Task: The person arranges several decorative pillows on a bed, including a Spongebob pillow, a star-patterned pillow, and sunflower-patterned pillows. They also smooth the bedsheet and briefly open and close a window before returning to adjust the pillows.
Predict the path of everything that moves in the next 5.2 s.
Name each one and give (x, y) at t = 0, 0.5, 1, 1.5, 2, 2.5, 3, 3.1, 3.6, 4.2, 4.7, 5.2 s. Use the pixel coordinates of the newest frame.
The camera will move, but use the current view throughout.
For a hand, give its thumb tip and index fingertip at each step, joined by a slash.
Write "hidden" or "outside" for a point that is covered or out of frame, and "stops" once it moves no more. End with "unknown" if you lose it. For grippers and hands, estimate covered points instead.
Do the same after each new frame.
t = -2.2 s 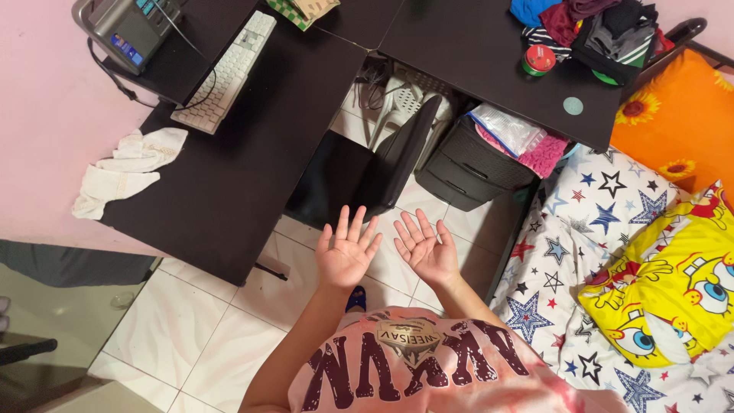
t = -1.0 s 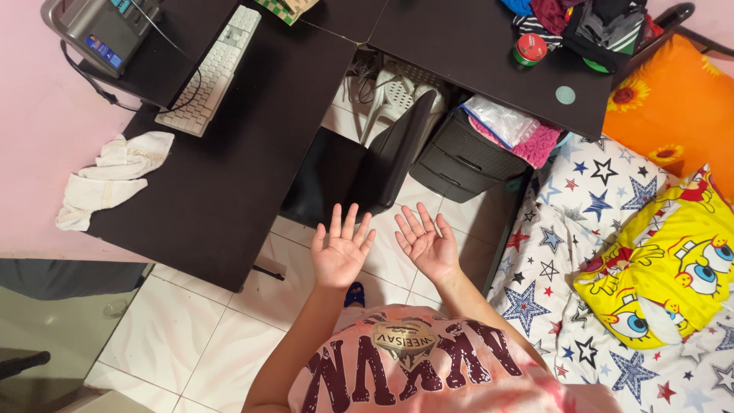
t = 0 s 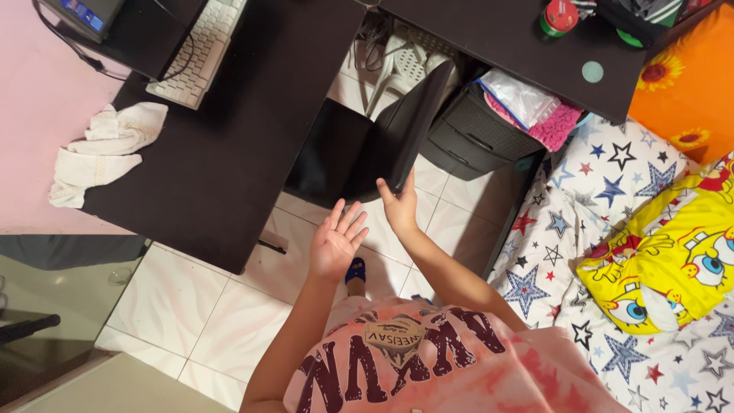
black chair: (369, 147) (390, 148) (421, 160) (445, 142) (438, 137) stops
yellow SpongeBob pillow: (671, 258) (671, 258) (671, 258) (671, 258) (671, 258) (671, 258) (671, 258) (671, 258) (657, 245) (669, 231) (635, 260) (621, 279)
left hand: (326, 218)/(344, 200) (379, 212)/(389, 201) (468, 186)/(476, 177) (481, 175)/(485, 165) (480, 177)/(485, 171) (536, 200)/(539, 202) (601, 241)/(599, 247) (609, 250)/(604, 255) (614, 267)/(607, 269) (591, 244)/(566, 237) (611, 229)/(595, 246) (596, 265)/(601, 255)
right hand: (380, 179)/(401, 156) (463, 155)/(478, 140) (521, 144)/(534, 131) (547, 96)/(569, 77) (516, 163)/(516, 155) (571, 240)/(563, 236) (621, 295)/(608, 295) (621, 296)/(615, 300) (607, 296)/(624, 300) (660, 267)/(651, 261) (617, 294)/(613, 286) (614, 346)/(627, 344)

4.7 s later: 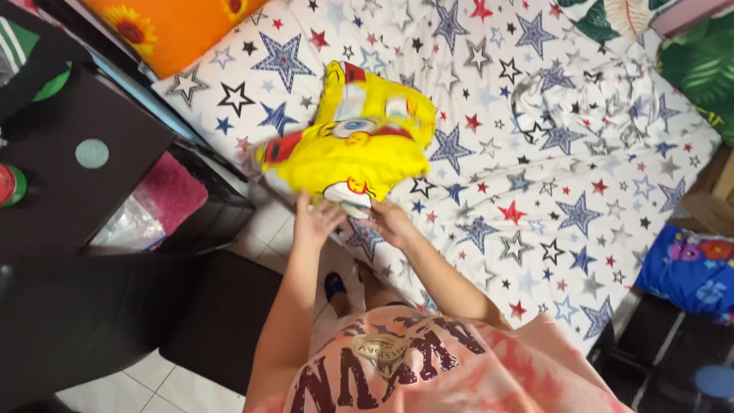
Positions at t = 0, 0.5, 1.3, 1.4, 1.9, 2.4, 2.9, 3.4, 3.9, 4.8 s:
yellow SpongeBob pillow: (353, 138) (369, 164) (355, 198) (354, 201) (251, 277) (229, 348) stops
left hand: (302, 192)/(323, 194) (340, 210)/(334, 192) (347, 266)/(343, 260) (352, 277)/(344, 267) (292, 407)/(271, 400) outside (333, 380)/(328, 362) (359, 298)/(357, 287) (316, 263)/(316, 253) (304, 199)/(303, 195)
right hand: (373, 207)/(366, 201) (420, 241)/(421, 227) (392, 243)/(395, 251) (416, 225)/(410, 232) (356, 264)/(331, 260) (318, 380)/(316, 384) (359, 332)/(351, 330) (390, 254)/(383, 253) (347, 224)/(339, 223) (317, 142)/(315, 144)

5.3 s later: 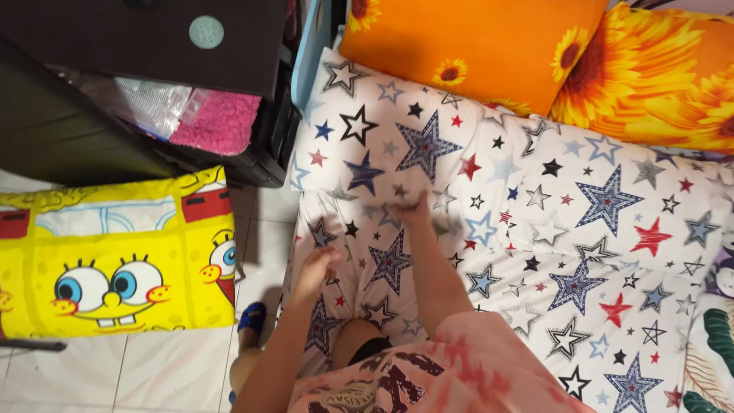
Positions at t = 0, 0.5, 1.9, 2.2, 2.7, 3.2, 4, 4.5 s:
white star-patterned pillow: (415, 147) (397, 174) outside (69, 271) (80, 262) (70, 252) (128, 237) (128, 237)
left hand: (334, 254)/(334, 249) (347, 235)/(341, 242) (18, 372)/(25, 352) (112, 328)/(117, 326) (140, 308)/(128, 309) (124, 283)/(117, 271) (367, 312)/(374, 305) (481, 326)/(486, 322)
right hand: (421, 185)/(407, 183) (394, 216)/(388, 217) (27, 334)/outside (149, 293)/(134, 263) (158, 254)/(157, 212) (179, 274)/(185, 249) (388, 270)/(389, 260) (499, 292)/(496, 283)

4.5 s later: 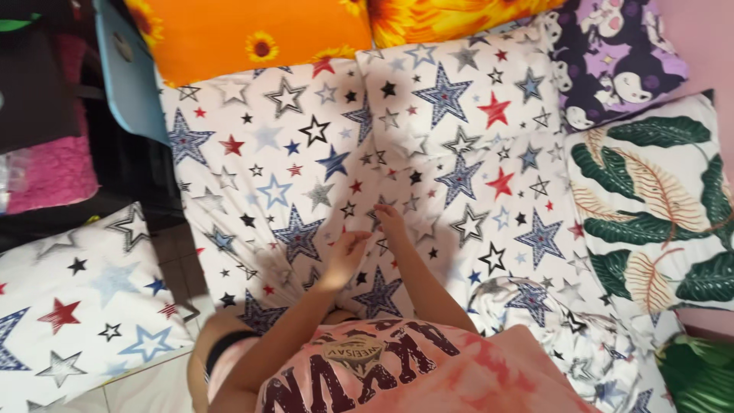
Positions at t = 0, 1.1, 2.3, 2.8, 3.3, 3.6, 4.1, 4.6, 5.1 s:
white star-patterned pillow: (456, 98) (456, 98) (459, 94) (460, 85) (416, 88) (328, 154) (315, 170) (310, 165) (288, 153)
left hand: (362, 244)/(367, 239) (378, 129)/(381, 128) (410, 99)/(374, 101) (402, 96)/(390, 108) (356, 104)/(343, 111) (263, 189)/(242, 186) (319, 216)/(314, 212) (335, 218)/(329, 221) (316, 181)/(311, 180)
right hand: (378, 211)/(376, 205) (416, 135)/(416, 132) (448, 102)/(468, 78) (449, 93)/(469, 69) (424, 78)/(423, 59) (336, 186)/(329, 169) (347, 138)/(349, 109) (312, 146)/(304, 126) (340, 115)/(339, 100)

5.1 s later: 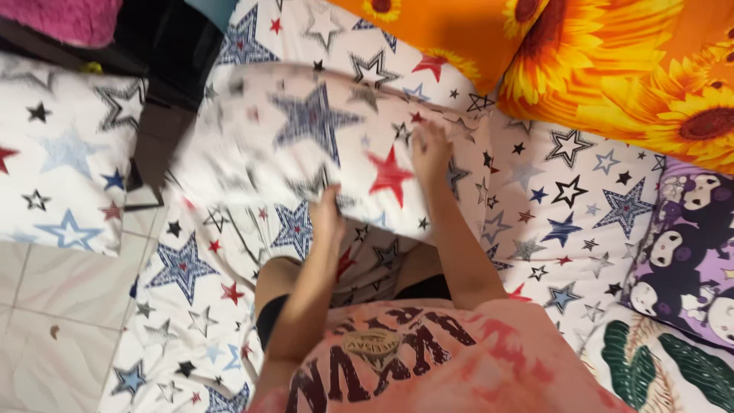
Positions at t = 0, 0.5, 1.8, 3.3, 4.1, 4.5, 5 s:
white star-patterned pillow: (327, 143) (289, 127) (41, 114) (2, 163) stops
orange pillow with small sunflowers: (447, 34) (447, 34) (447, 34) (447, 34) outside outside outside
left hand: (336, 191)/(333, 183) (277, 189)/(246, 205) (48, 245)/(22, 239) (323, 98)/(313, 84) (375, 48)/(366, 41) (341, 32)/(303, 24) (285, 93)/(253, 76)
right hand: (411, 135)/(421, 119) (340, 181)/(346, 162) (224, 105)/(226, 94) (360, 41)/(358, 40) outside outside outside

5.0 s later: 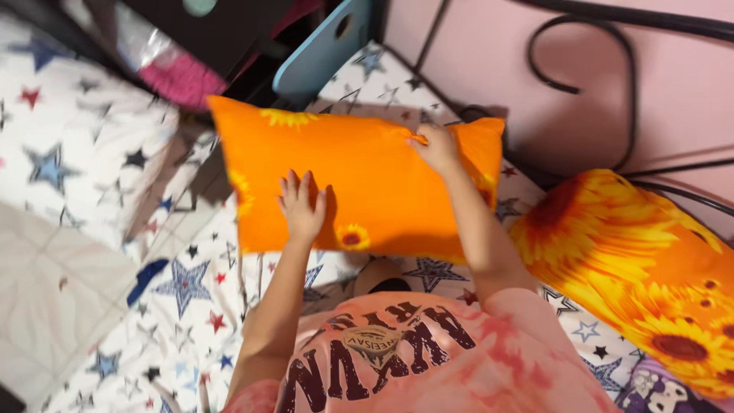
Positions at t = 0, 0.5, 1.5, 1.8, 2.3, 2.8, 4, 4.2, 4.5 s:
orange pillow with small sunflowers: (361, 184) (358, 177) (347, 175) (338, 179) (344, 181) (350, 177) (352, 177) (352, 176) (354, 183)
left hand: (325, 196)/(305, 175) (270, 227)/(262, 218) (220, 245)/(217, 236) (232, 241)/(226, 232) (307, 227)/(292, 207) (344, 193)/(331, 170) (369, 225)/(366, 221) (347, 224)/(353, 224) (341, 222)/(342, 217)
right hand: (412, 143)/(424, 140) (292, 173)/(294, 162) (235, 191)/(235, 183) (270, 179)/(270, 167) (362, 164)/(368, 144) (381, 169)/(389, 151) (468, 181)/(469, 181) (469, 184)/(469, 181) (472, 209)/(468, 201)

